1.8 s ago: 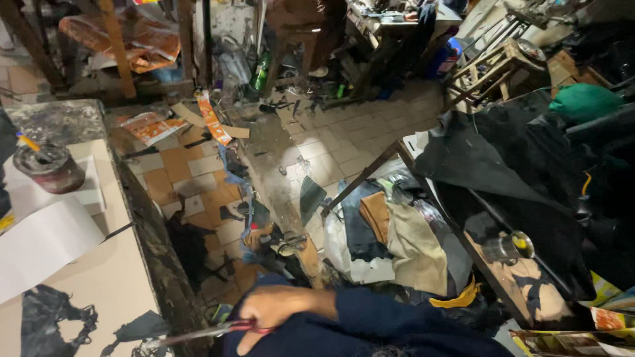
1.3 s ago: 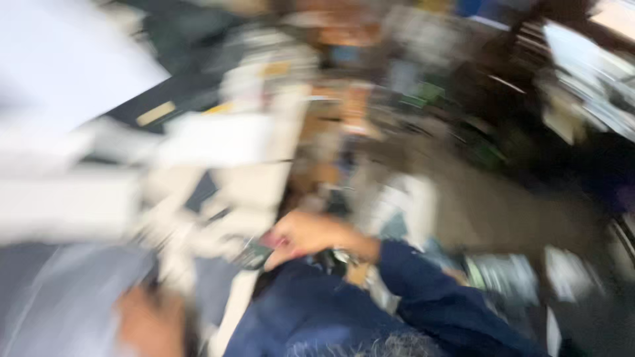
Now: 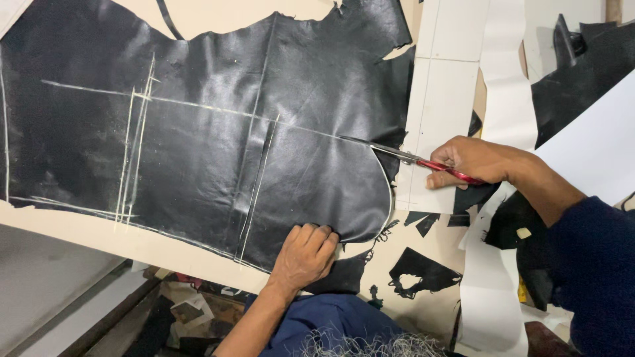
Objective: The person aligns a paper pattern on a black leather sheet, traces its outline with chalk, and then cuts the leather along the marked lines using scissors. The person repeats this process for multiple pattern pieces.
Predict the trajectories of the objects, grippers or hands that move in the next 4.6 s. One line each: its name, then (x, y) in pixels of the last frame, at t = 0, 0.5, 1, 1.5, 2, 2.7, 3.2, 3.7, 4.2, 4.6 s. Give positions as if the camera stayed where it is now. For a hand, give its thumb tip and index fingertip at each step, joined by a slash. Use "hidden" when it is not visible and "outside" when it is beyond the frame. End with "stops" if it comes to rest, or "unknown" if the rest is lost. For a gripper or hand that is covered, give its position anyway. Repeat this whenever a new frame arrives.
red-handled scissors: (409, 159) (380, 150) (359, 144) (339, 140) (336, 138) (268, 212) (249, 203) (294, 238) (399, 251) (401, 258)
left hand: (335, 248)/(335, 234) (336, 246)/(335, 237) (334, 247)/(334, 238) (332, 247)/(335, 240) (332, 250)/(334, 244) (334, 275)/(334, 256) (284, 298)/(313, 285) (236, 258)/(265, 257) (252, 141)/(241, 116) (265, 222)/(262, 211)
right hand: (424, 188)/(455, 184) (398, 179)/(423, 175) (374, 175)/(409, 170) (358, 166)/(393, 161) (357, 167)/(391, 158) (294, 206)/(296, 237) (266, 202)/(269, 229) (310, 250)/(303, 268) (373, 257)/(388, 251) (362, 211)/(380, 211)

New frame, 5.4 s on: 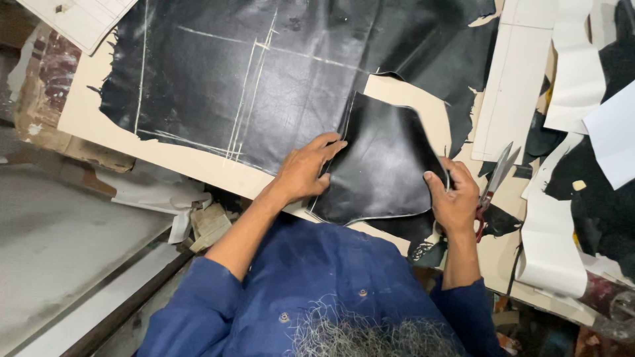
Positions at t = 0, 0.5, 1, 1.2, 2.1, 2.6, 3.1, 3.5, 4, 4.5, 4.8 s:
rounded black leather piece: (379, 164) (376, 146) (375, 140) (371, 140) (388, 136) (387, 134) (393, 136) (391, 138) (393, 136) (429, 122) (377, 141)
left hand: (327, 176)/(343, 142) (332, 151)/(336, 118) (334, 141)/(336, 110) (333, 130)/(337, 107) (347, 118)/(327, 100) (349, 114)/(327, 98) (351, 114)/(330, 101) (349, 117)/(328, 103) (349, 116)/(328, 102) (374, 164)/(367, 126) (373, 174)/(356, 129)
right hand: (429, 171)/(437, 159) (450, 125)/(464, 109) (455, 113)/(460, 102) (418, 146)/(434, 143) (435, 141)/(455, 139) (435, 141)/(458, 138) (436, 140)/(461, 136) (434, 144)/(460, 137) (434, 142)/(459, 136) (378, 132)/(382, 104) (346, 113)/(355, 68)

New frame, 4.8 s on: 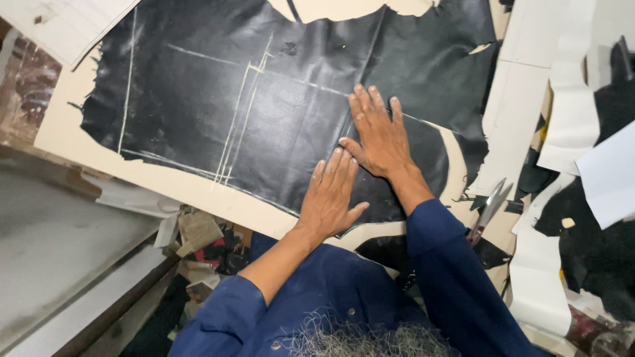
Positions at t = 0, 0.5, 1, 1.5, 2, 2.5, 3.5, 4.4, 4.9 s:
paper sleeve pattern: (65, 22) (65, 22) outside outside (239, 150) (256, 137) (257, 139) (263, 143) (279, 146)
left hand: (365, 206)/(350, 160) (302, 240)/(303, 215) (48, 20)/(46, 30) outside (80, 111)/(79, 93) (120, 83)/(115, 64) (104, 92)/(99, 78) (120, 88)/(114, 79) (123, 85)/(113, 77)
right hand: (341, 142)/(352, 98) (342, 141)/(356, 95) (322, 146)/(346, 113) (305, 171)/(302, 155) (446, 216)/(446, 194) (426, 205)/(441, 203) (429, 205)/(439, 200) (442, 208)/(452, 204) (570, 233)/(583, 217)

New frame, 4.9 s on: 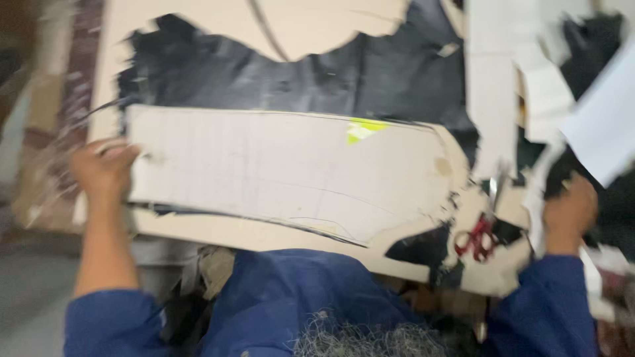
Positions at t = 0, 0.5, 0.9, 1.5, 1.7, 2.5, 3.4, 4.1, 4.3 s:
paper sleeve pattern: (288, 174) (291, 175) (274, 173) (271, 170) (271, 170) (271, 170) (271, 170) (271, 170) (266, 167)
small piece of tailor's chalk: (568, 184) (392, 155) (252, 132) (319, 109) (270, 118) (234, 96) (232, 220) (221, 220) (217, 219)
left hand: (135, 153)/(124, 148) (132, 155)/(120, 151) (125, 152)/(114, 148) (119, 152)/(109, 149) (120, 152)/(110, 150) (118, 152)/(107, 149) (121, 151)/(109, 146) (121, 151)/(110, 146) (118, 147)/(107, 141)

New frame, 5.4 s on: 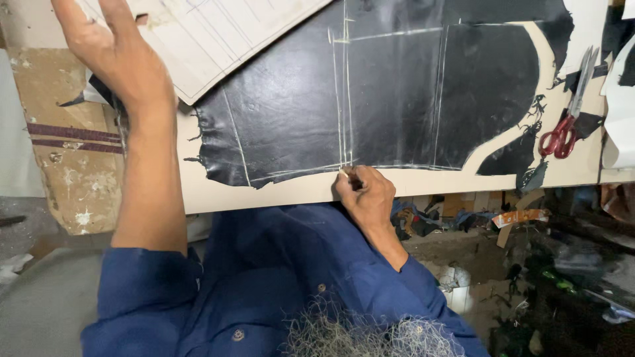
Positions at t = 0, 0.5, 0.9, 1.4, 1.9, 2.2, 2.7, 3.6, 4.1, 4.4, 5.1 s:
paper sleeve pattern: (223, 30) (200, 33) outside outside (184, 24) stops
small piece of tailor's chalk: (343, 173) (344, 174) (387, 181) (486, 149) hidden hidden hidden hidden hidden hidden (338, 57)
long straight white card strip: (587, 30) (587, 30) (587, 30) (587, 30) outside outside (426, 47) (306, 126) (314, 125) (308, 123) (299, 121)
left hand: outside (120, 32)/(97, 19) unknown
right hand: (341, 174)/(347, 173) (341, 180)/(347, 177) (394, 179)/(392, 173) (506, 149)/(502, 148) (565, 23)/(608, 13) outside (423, 119)/(418, 127) (328, 196)/(338, 176) (332, 203)/(340, 190) (350, 209)/(351, 195) (339, 57)/(341, 53)

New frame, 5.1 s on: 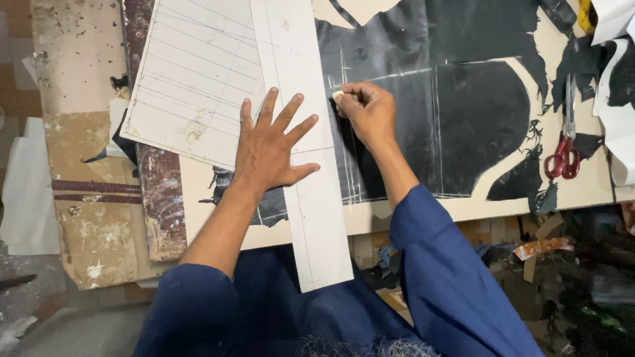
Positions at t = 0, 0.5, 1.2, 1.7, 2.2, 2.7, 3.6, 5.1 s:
red-handled scissors: (569, 132) (569, 132) (569, 132) (569, 132) (569, 132) (571, 130) (425, 273) (351, 208)
large black leather sheet: (407, 94) (407, 94) (407, 94) (407, 94) (400, 101) (403, 105) (393, 105) (384, 106)
small piece of tailor's chalk: (337, 95) (332, 100) hidden hidden hidden (617, 134) (617, 134) hidden
long straight white card strip: (306, 149) (305, 149) (319, 135) outside outside (622, 120) stops
left hand: (317, 170)/(316, 119) (317, 168)/(316, 118) (314, 151)/(308, 104) (300, 206)/(296, 191) (268, 210)/(233, 224) (266, 205)/(243, 221) (292, 205)/(291, 199) (293, 213)/(294, 206)
right hand: (339, 93)/(340, 89) (331, 97)/(337, 92) (379, 240)/(374, 236) outside (609, 134)/(617, 132) (551, 165)/(569, 164) (442, 303)/(431, 301) (341, 222)/(350, 243)

